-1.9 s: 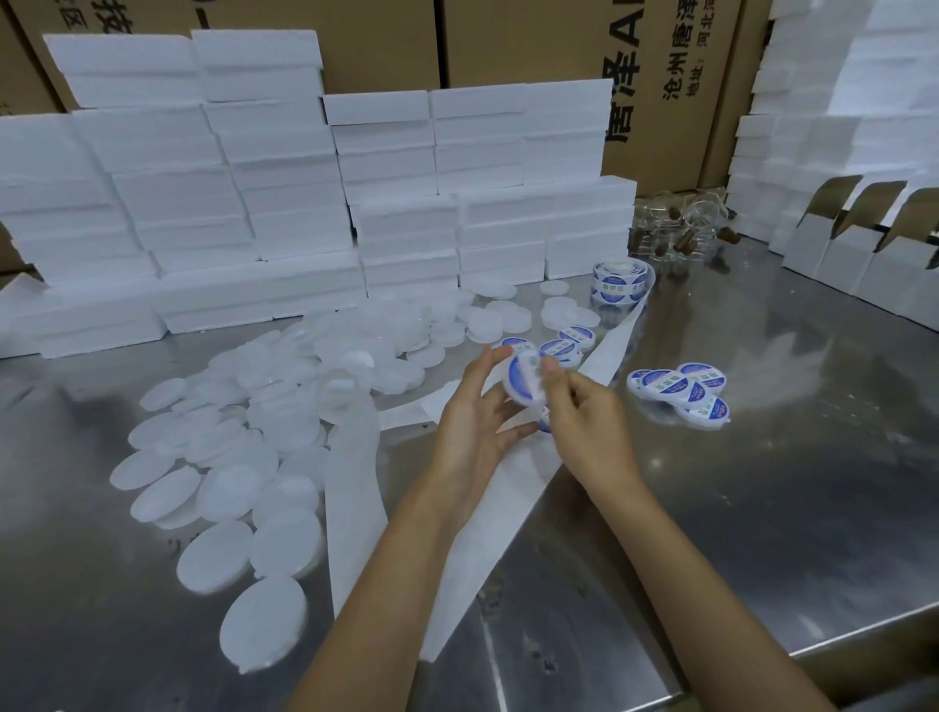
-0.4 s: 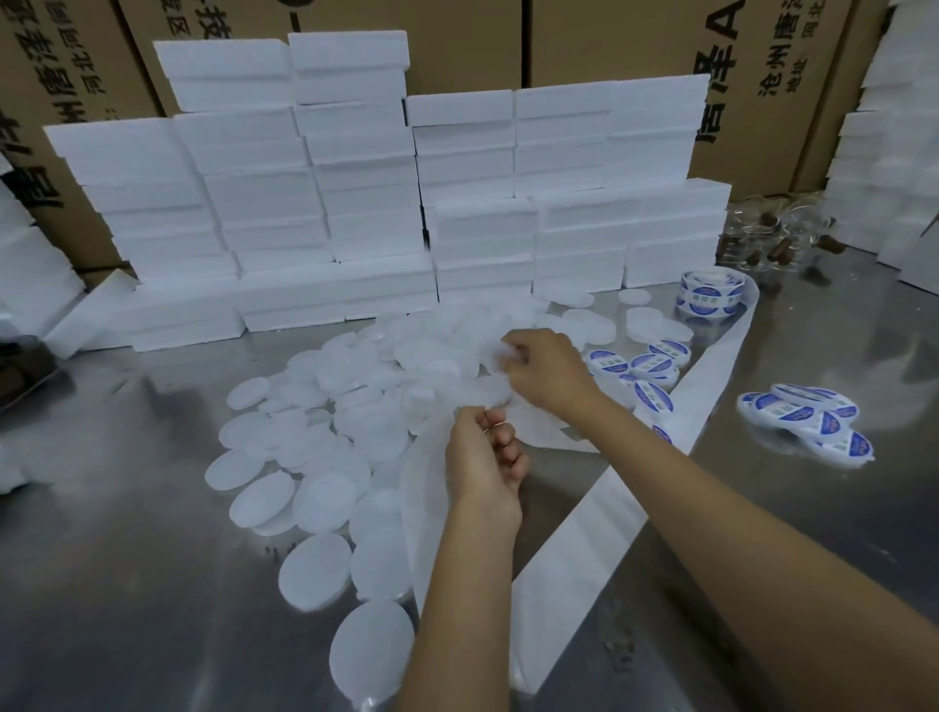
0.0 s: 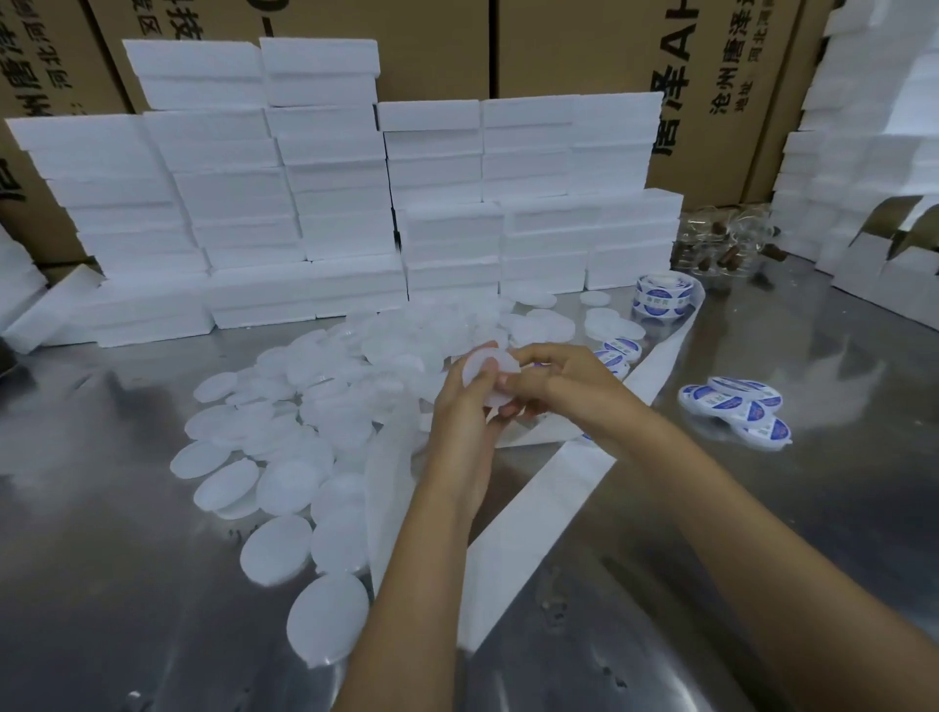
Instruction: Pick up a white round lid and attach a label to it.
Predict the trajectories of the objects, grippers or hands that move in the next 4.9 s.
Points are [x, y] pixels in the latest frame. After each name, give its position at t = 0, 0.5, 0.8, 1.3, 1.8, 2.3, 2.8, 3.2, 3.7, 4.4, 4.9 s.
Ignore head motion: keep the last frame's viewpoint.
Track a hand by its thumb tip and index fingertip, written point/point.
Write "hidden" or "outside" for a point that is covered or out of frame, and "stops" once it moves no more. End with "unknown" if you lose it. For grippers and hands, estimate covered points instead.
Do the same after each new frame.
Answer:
white round lid: [490, 376] [492, 385] [537, 379] [547, 399] [534, 405] [513, 408] [505, 402] [490, 365] [523, 383] [544, 389] [546, 385]
label backing paper strip: [546, 506] [560, 476] [550, 466] [580, 436] [577, 442] [567, 443] [557, 443] [554, 478] stops
round blue and white label: hidden hidden hidden [593, 444] [593, 452] [581, 450] [599, 429] [615, 411] [553, 370] [550, 387] [549, 383]
left hand: [490, 362]/[501, 348] [489, 366]/[500, 351] [538, 359]/[548, 345] [563, 429]/[563, 384] [574, 421]/[543, 386] [547, 427]/[517, 391] [517, 426]/[506, 387] [499, 340]/[499, 339] [465, 345]/[526, 351] [491, 352]/[542, 362] [518, 353]/[558, 360]
right hand: [496, 382]/[495, 381] [609, 496]/[586, 471] [568, 470]/[570, 462] [585, 410]/[595, 445] [585, 414]/[583, 437] [568, 451]/[555, 431] [590, 441]/[592, 433] [613, 418]/[616, 393] [541, 378]/[552, 349] [531, 389]/[545, 364] [534, 385]/[542, 356]

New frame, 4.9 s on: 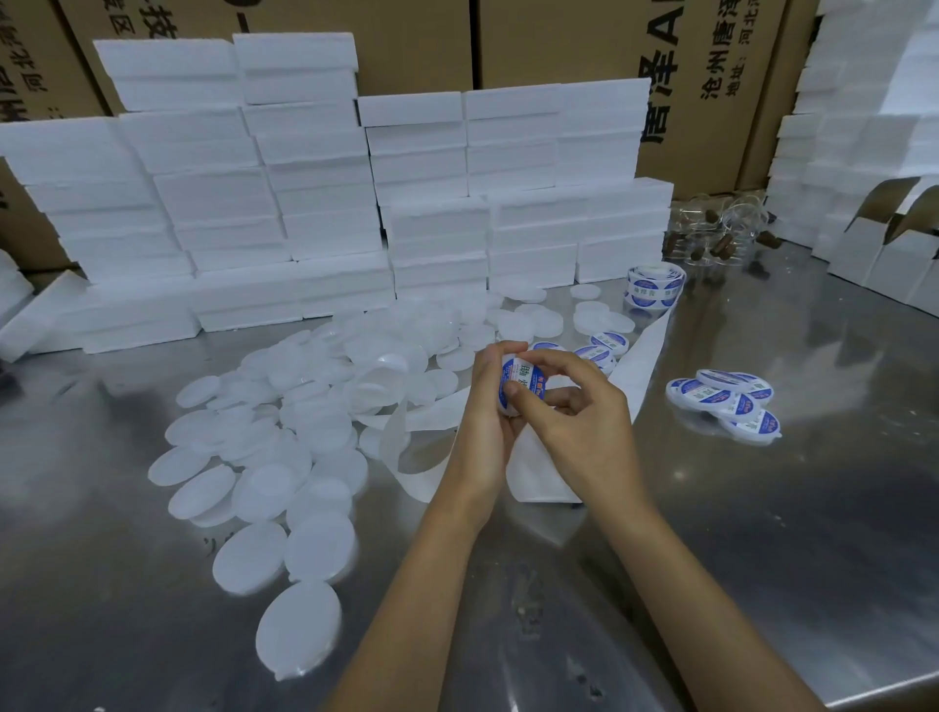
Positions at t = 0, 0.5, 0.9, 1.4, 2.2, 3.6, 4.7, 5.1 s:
white round lid: [518, 385] [510, 378] [524, 379] [538, 390] [520, 385] [674, 402] stops
round blue and white label: [521, 383] [510, 378] [524, 379] [538, 390] [520, 385] [674, 399] stops
left hand: [494, 351]/[536, 358] [474, 348]/[522, 351] [479, 345]/[536, 347] [494, 352]/[556, 355] [492, 352]/[512, 341] [433, 388]/[453, 374] [472, 366]/[465, 321] [482, 372]/[480, 330]
right hand: [511, 385]/[519, 354] [500, 384]/[563, 329] [547, 362]/[561, 432] [542, 369]/[567, 445] [541, 365]/[556, 428] [453, 388]/[455, 393] [476, 382]/[473, 322] [595, 476]/[562, 463]

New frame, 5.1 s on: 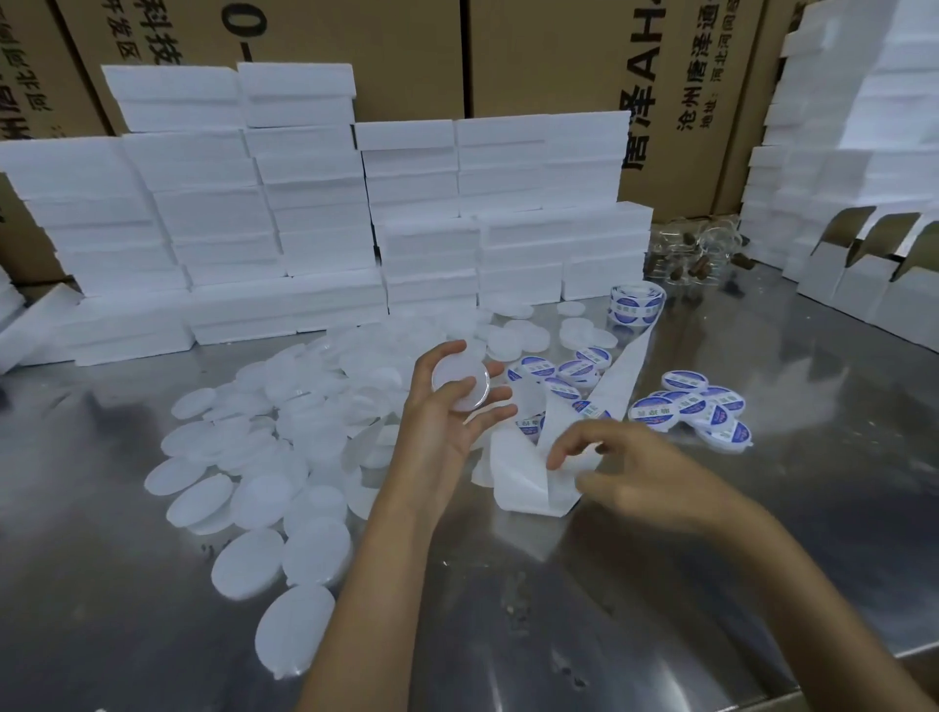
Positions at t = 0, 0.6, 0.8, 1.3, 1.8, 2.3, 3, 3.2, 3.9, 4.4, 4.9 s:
white round lid: [461, 382] [471, 387] [474, 395] [465, 405] [466, 407] [458, 389] [478, 384] [484, 384] [485, 380] [497, 381] [509, 393]
label backing paper strip: [534, 477] [532, 426] [530, 429] [523, 435] [519, 428] [519, 480] stops
round blue and white label: hidden [536, 439] [527, 438] [522, 441] [543, 412] [566, 382] [480, 383] [485, 383] [485, 380] [497, 381] [509, 393]
left hand: [473, 384]/[471, 345] [506, 399]/[478, 352] [512, 409]/[481, 363] [503, 418]/[469, 378] [498, 422]/[471, 384] [436, 362]/[460, 359] [427, 347]/[488, 350] [439, 350]/[497, 352] [451, 351]/[492, 348] [447, 352]/[501, 358] [475, 355]/[532, 365]
right hand: [578, 482]/[548, 470] [537, 413]/[536, 425] [533, 413]/[527, 421] [527, 445]/[508, 417] [546, 444]/[537, 438] [557, 387]/[574, 368] [479, 384]/[490, 360] [479, 385]/[493, 361] [482, 384]/[493, 350] [469, 386]/[519, 395] [515, 371]/[528, 431]

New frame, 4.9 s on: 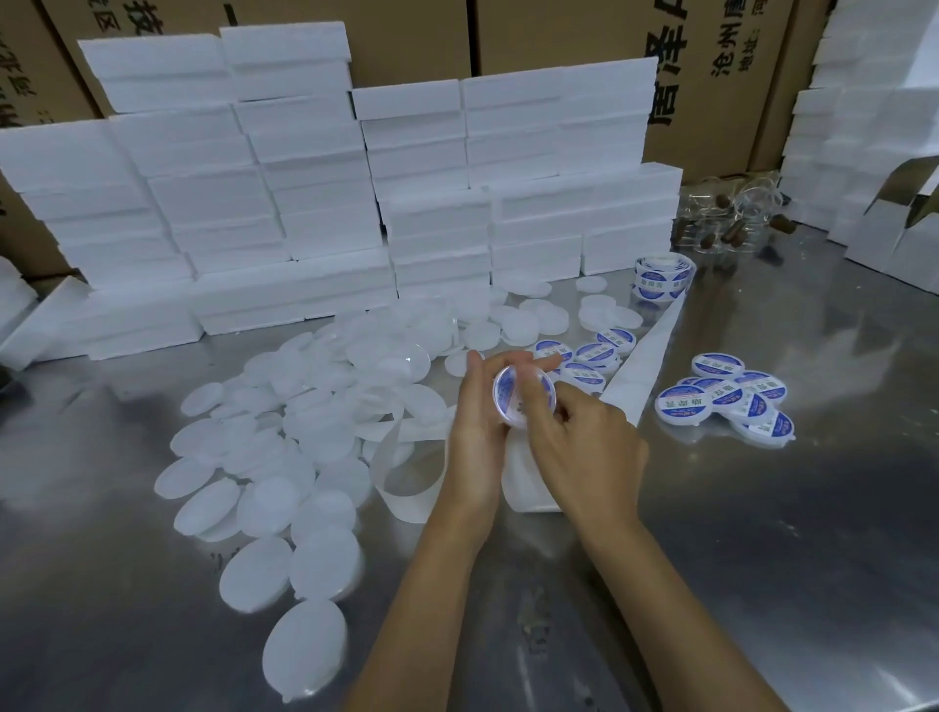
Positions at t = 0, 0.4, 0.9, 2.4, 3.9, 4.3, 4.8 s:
white round lid: [524, 395] [535, 395] [725, 366] [699, 360] stops
white round lid: hidden hidden hidden [463, 347] [447, 377] [490, 390] [484, 404]
label backing paper strip: [528, 484] [528, 484] [528, 484] [528, 484] [540, 442] [548, 440] [537, 438]
round blue and white label: [524, 395] [534, 395] [725, 363] [699, 358] stops
left hand: [485, 354]/[548, 362] [519, 366]/[556, 358] [500, 386]/[508, 361] [437, 353]/[416, 334] [500, 367]/[471, 334] [514, 396]/[518, 357] [522, 412]/[508, 382]
right hand: [529, 370]/[546, 432] [555, 363]/[554, 440] [711, 384]/[679, 385] [484, 327]/[473, 330] [553, 427]/[548, 431] [558, 426]/[554, 431] [544, 448]/[535, 407]

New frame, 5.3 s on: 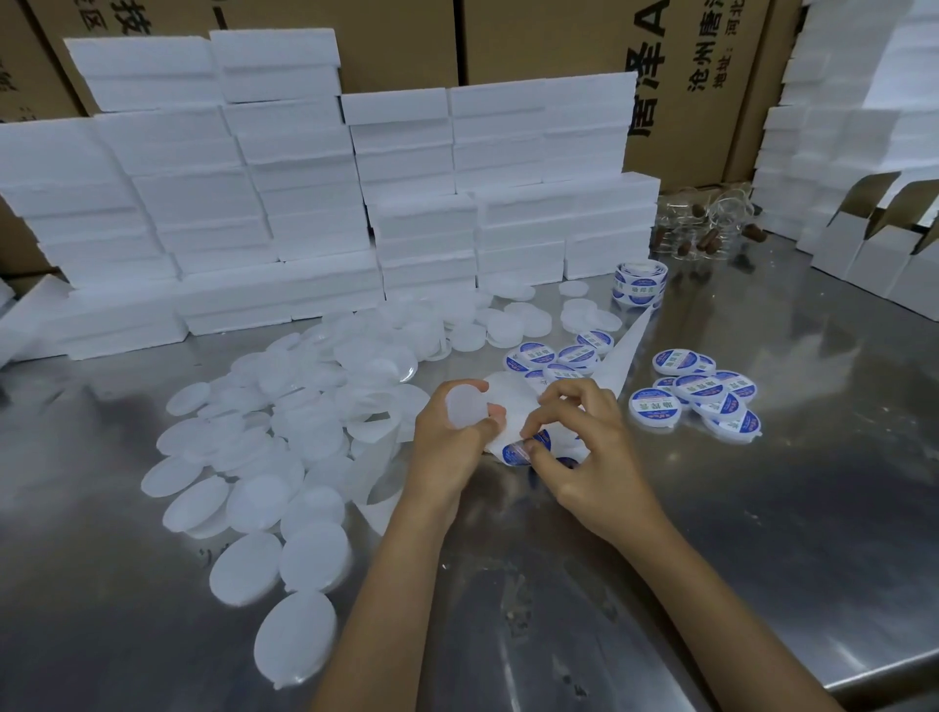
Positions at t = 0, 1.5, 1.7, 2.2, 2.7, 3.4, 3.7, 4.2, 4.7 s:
white round lid: [467, 407] [444, 378] [447, 379] [451, 374] [443, 370] [480, 371] [469, 380] [488, 370] [477, 374]
label backing paper strip: [516, 433] [504, 484] stops
round blue and white label: [525, 448] [446, 375] [451, 376] [452, 372] [443, 370] [480, 371] [469, 380] [488, 370] [477, 374]
left hand: [500, 409]/[487, 384] [409, 359]/[445, 342] [412, 355]/[450, 338] [416, 349]/[456, 328] [409, 357]/[444, 335] [490, 380]/[474, 346] [457, 358]/[449, 360] [489, 385]/[480, 335] [447, 359]/[462, 344]
right hand: [529, 445]/[525, 435] [439, 377]/[452, 349] [442, 379]/[454, 350] [447, 374]/[459, 350] [418, 383]/[479, 352] [504, 351]/[510, 397] [491, 362]/[494, 414] [517, 345]/[488, 379] [457, 380]/[515, 409]

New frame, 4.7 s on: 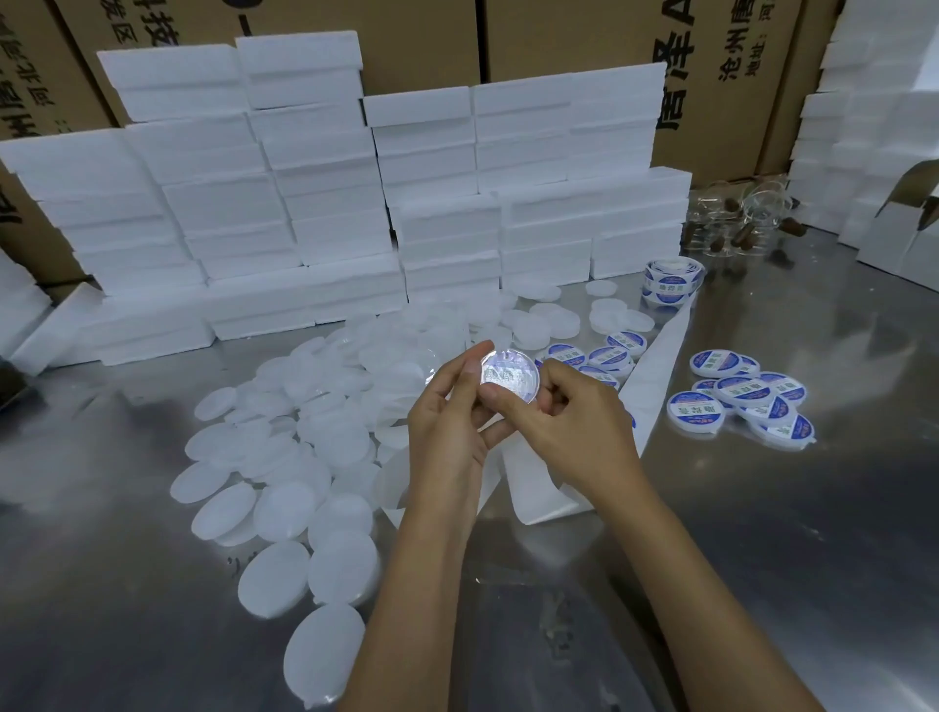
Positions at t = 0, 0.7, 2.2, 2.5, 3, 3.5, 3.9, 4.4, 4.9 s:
white round lid: [509, 377] [540, 368] [755, 389] stops
white round lid: hidden hidden [525, 326] [525, 320] [476, 370] [472, 376] [510, 371] [530, 407] [514, 406]
label backing paper strip: [543, 496] [543, 496] [543, 496] [543, 496] [543, 496] [569, 494] [584, 444] [586, 449] [578, 445]
round blue and white label: [509, 377] [540, 368] [755, 386] stops
left hand: [478, 362]/[493, 346] [508, 367]/[524, 336] [467, 400]/[493, 393] [465, 401]/[486, 392] [483, 349]/[478, 329] [487, 367]/[486, 337] [555, 389]/[538, 334] [575, 409]/[559, 378] [554, 410]/[538, 389]
right hand: [489, 384]/[550, 414] [561, 343]/[563, 407] [519, 339]/[527, 316] [538, 304]/[527, 305] [495, 351]/[479, 358] [630, 502]/[591, 483] [603, 441]/[605, 455] [593, 455]/[590, 458] [583, 462]/[576, 415]

